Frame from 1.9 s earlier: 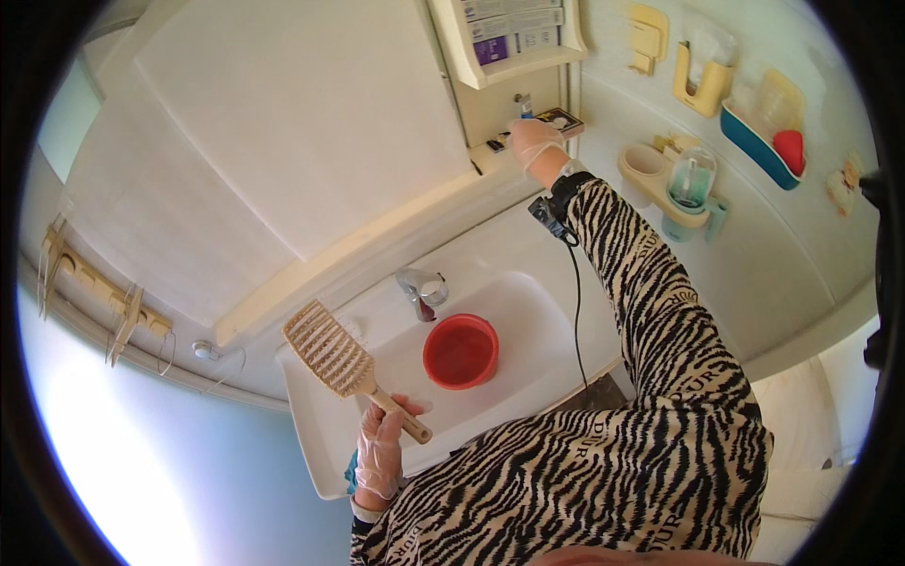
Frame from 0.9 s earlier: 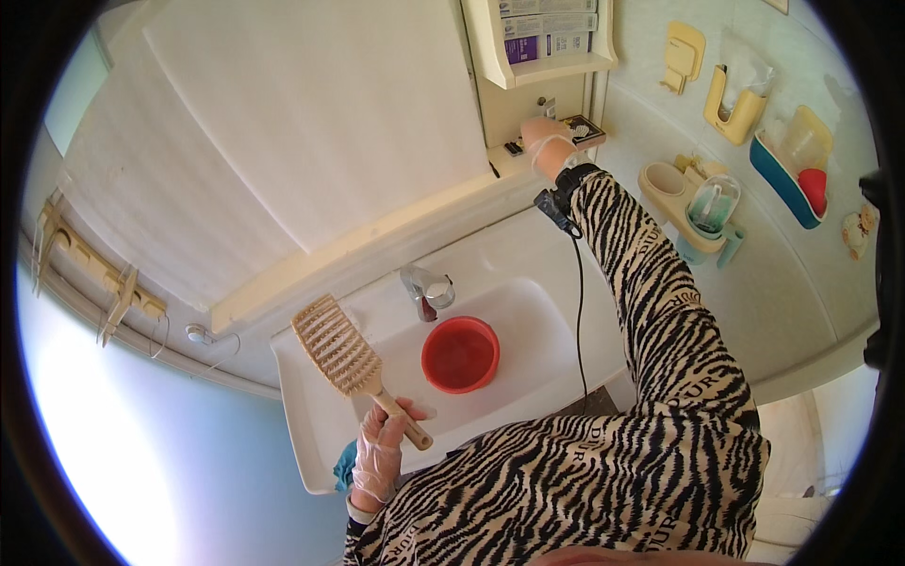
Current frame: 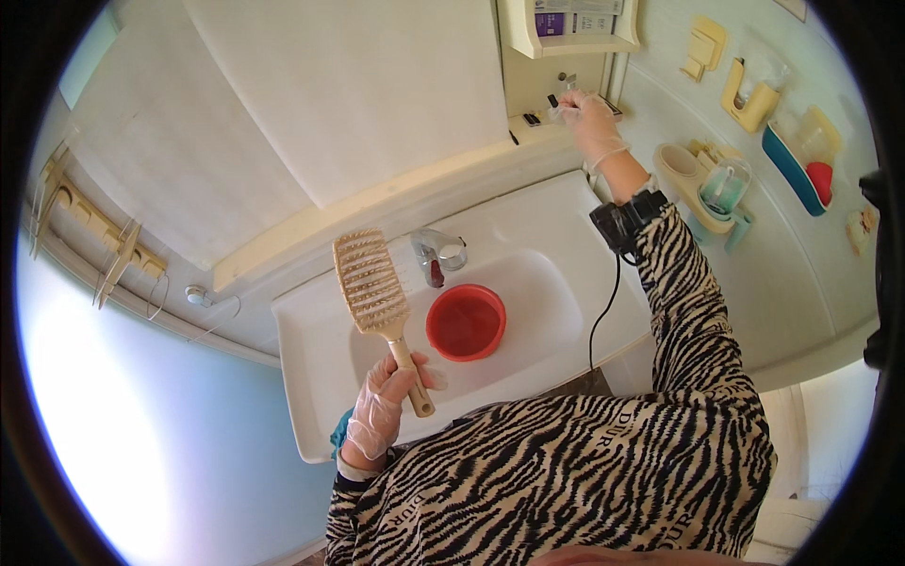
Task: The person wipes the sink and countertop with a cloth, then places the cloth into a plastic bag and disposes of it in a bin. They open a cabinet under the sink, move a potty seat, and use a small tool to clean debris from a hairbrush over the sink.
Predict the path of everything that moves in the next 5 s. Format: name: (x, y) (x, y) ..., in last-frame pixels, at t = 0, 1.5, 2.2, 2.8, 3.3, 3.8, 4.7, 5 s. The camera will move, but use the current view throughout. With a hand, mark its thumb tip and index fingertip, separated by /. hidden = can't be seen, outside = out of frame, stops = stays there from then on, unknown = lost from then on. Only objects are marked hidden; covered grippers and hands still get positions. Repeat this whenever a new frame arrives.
beige vented hairbrush: (378, 301) (429, 276) (419, 269) (413, 265) (404, 258) (405, 254) stops
small thin black cleaning tool: (559, 105) (479, 204) (458, 201) (446, 211) (463, 205) (445, 209) (438, 215) (438, 211)
left hand: (409, 369)/(426, 361) (418, 339)/(429, 346) (408, 335)/(413, 335) (399, 331)/(395, 323) (393, 326)/(388, 311) (391, 320)/(387, 302) (387, 320)/(385, 298) (387, 317)/(383, 295)
right hand: (561, 105)/(565, 101) (485, 207)/(474, 200) (476, 208)/(464, 193) (461, 215)/(457, 207) (469, 211)/(473, 206) (459, 211)/(457, 207) (452, 221)/(449, 212) (459, 219)/(451, 212)

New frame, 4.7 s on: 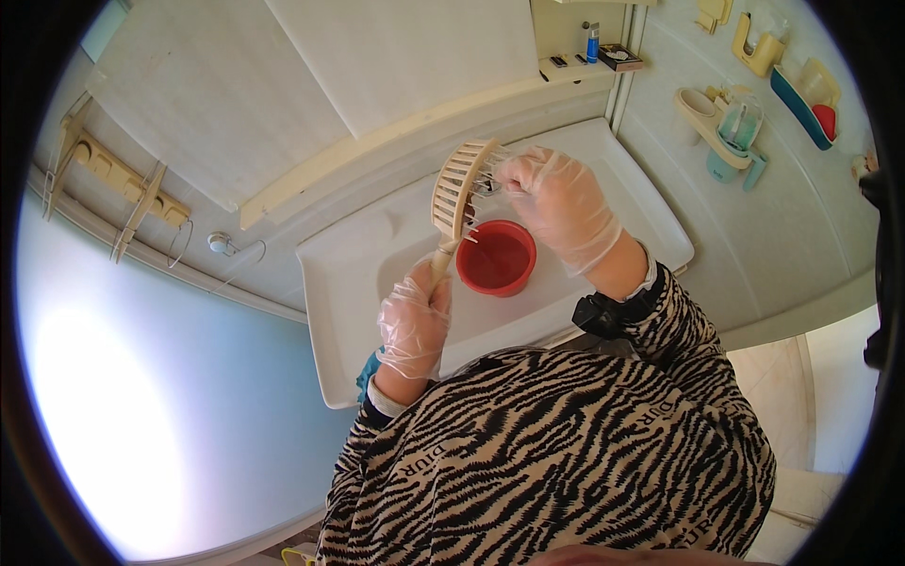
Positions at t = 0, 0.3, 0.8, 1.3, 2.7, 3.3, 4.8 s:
small thin black cleaning tool: (496, 177) (501, 177) (484, 181) (488, 185) hidden (480, 204) hidden
right hand: (511, 182)/(509, 175) (523, 186)/(516, 180) (504, 184)/(499, 181) (510, 194)/(503, 186) (505, 208)/(500, 202) (502, 215)/(500, 207) (496, 223)/(489, 214)

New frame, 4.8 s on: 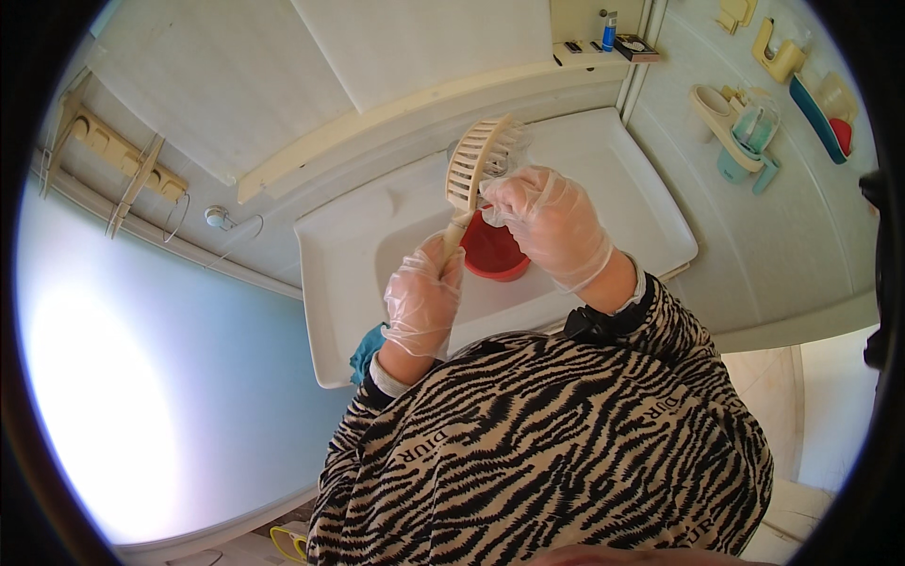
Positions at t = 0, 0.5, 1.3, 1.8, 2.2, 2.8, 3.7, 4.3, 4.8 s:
beige vented hairbrush: (467, 183) (463, 181) (469, 181) (471, 179) (474, 178) (474, 177) (475, 176) (501, 189) (511, 200)
small thin black cleaning tool: hidden (490, 200) (516, 194) (522, 192) (495, 205) (483, 208) (520, 195) (595, 148) (585, 164)
left hand: (454, 255)/(444, 236) (452, 253)/(442, 235) (459, 255)/(453, 245) (461, 253)/(454, 245) (460, 256)/(450, 241) (464, 256)/(455, 243) (462, 253)/(459, 246) (471, 262)/(498, 268) (470, 264)/(499, 279)
right hand: (505, 205)/(498, 196) (511, 205)/(506, 195) (529, 197)/(524, 188) (529, 203)/(533, 189) (509, 207)/(509, 204) (503, 213)/(504, 212) (523, 210)/(527, 201) (595, 159)/(596, 148) (589, 172)/(586, 162)

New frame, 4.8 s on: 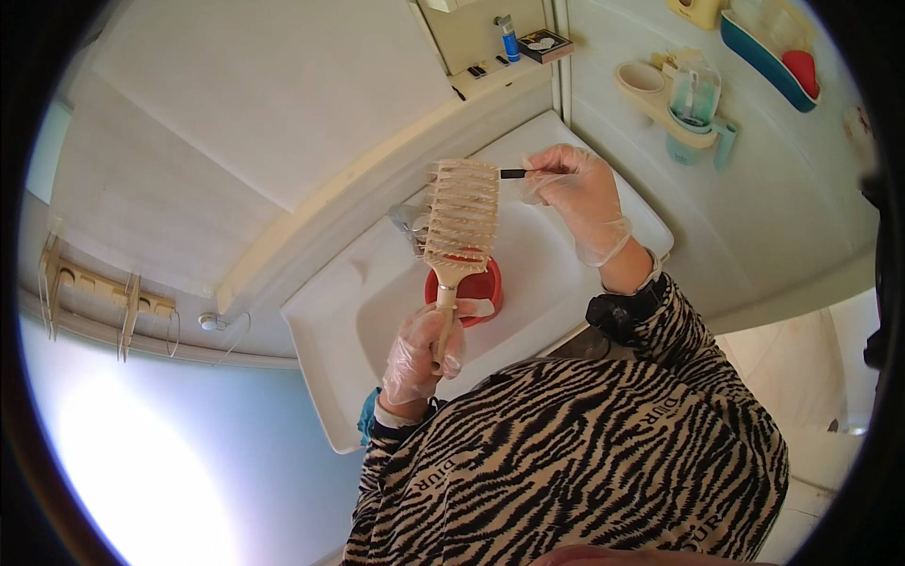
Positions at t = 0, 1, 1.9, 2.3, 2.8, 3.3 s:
beige vented hairbrush: (461, 233) (492, 272) (486, 294) (487, 291) (477, 289) (432, 278)
small thin black cleaning tool: (526, 173) (535, 223) (536, 229) (525, 232) (510, 231) (504, 231)
left hand: (436, 308)/(471, 311) (474, 337)/(498, 341) (468, 358)/(486, 358) (467, 355)/(488, 357) (464, 349)/(483, 352) (437, 338)/(446, 335)
right hand: (531, 180)/(527, 170) (547, 229)/(546, 222) (540, 238)/(540, 230) (532, 238)/(528, 232) (513, 234)/(513, 229) (505, 239)/(506, 232)

